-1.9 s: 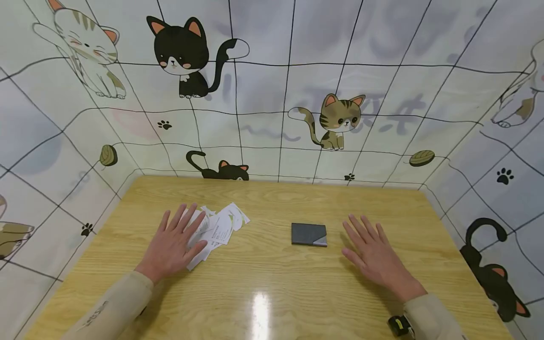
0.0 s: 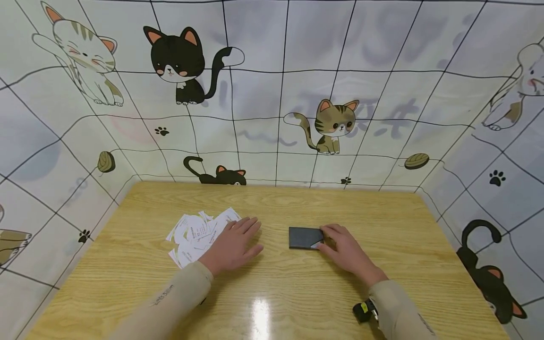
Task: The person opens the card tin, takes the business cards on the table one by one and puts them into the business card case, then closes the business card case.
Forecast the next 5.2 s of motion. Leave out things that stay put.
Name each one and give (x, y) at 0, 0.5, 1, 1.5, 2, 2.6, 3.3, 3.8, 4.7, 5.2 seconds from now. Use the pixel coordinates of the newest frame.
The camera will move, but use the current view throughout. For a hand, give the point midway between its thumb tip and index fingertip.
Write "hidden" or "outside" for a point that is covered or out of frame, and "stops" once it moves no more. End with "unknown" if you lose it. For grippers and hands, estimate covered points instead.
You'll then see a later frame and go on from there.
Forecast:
left hand: (264, 235) (286, 239) (296, 239) (295, 240) (296, 238) (292, 239) (296, 229) (292, 225) (294, 218) (280, 215)
right hand: (323, 236) (322, 236) (321, 236) (321, 237) (321, 236) (323, 233) (325, 228) (325, 224) stops

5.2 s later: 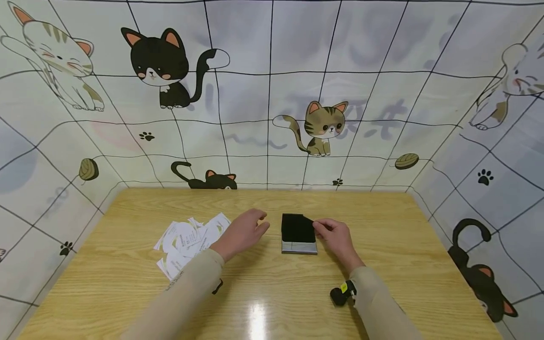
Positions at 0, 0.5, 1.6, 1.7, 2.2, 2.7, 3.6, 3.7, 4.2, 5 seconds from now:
white business card: hidden hidden hidden hidden (185, 231) (186, 230) (189, 225) (191, 221) (224, 217) (260, 222)
left hand: (271, 220) (235, 227) (196, 237) (192, 235) (190, 230) (190, 231) (186, 215) (188, 211) (217, 201) (254, 210)

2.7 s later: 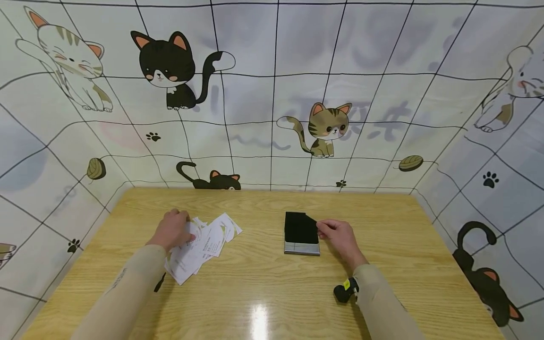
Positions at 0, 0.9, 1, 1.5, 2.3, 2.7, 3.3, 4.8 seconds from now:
white business card: (190, 230) (193, 225) (195, 220) (228, 217) (263, 223) (282, 226) (294, 230) (301, 235)
left hand: (194, 231) (191, 214) (193, 210) (221, 201) (258, 210) (275, 216) (286, 224) (293, 228)

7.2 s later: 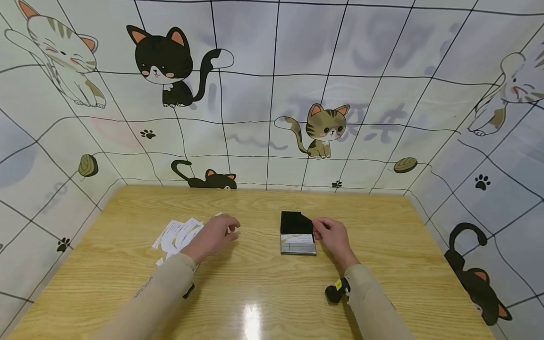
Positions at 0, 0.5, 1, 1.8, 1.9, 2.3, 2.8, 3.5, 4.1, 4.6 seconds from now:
white business card: hidden hidden hidden (192, 238) (192, 238) (194, 236) (193, 233) (230, 230) (266, 229) (282, 229)
left hand: (242, 232) (207, 232) (204, 237) (204, 236) (203, 235) (203, 230) (205, 219) (239, 213) (263, 219) (277, 223)

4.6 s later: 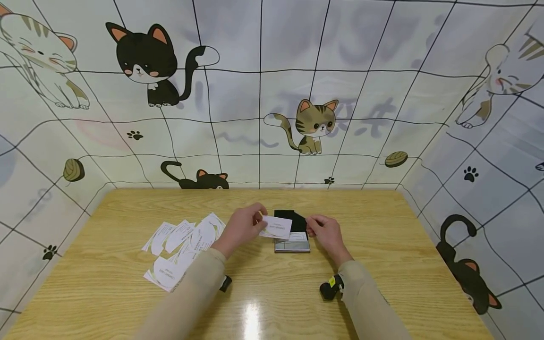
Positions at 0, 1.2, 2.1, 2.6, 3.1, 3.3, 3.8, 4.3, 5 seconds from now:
white business card: (275, 228) (291, 229) (291, 235) stops
left hand: (270, 221) (282, 224) (282, 232) (283, 236) (283, 236) (282, 235) (261, 233) (224, 228) (191, 226)

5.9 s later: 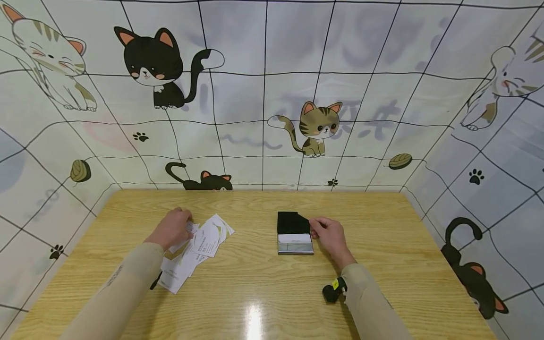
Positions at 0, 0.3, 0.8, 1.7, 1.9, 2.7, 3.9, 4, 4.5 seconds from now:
white business card: (184, 238) (183, 237) (183, 236) (202, 228) (215, 225) (252, 231) (285, 229) (287, 229) (292, 230)
left hand: (195, 231) (195, 230) (197, 226) (209, 208) (218, 205) (253, 215) (279, 222) (280, 223) (285, 225)

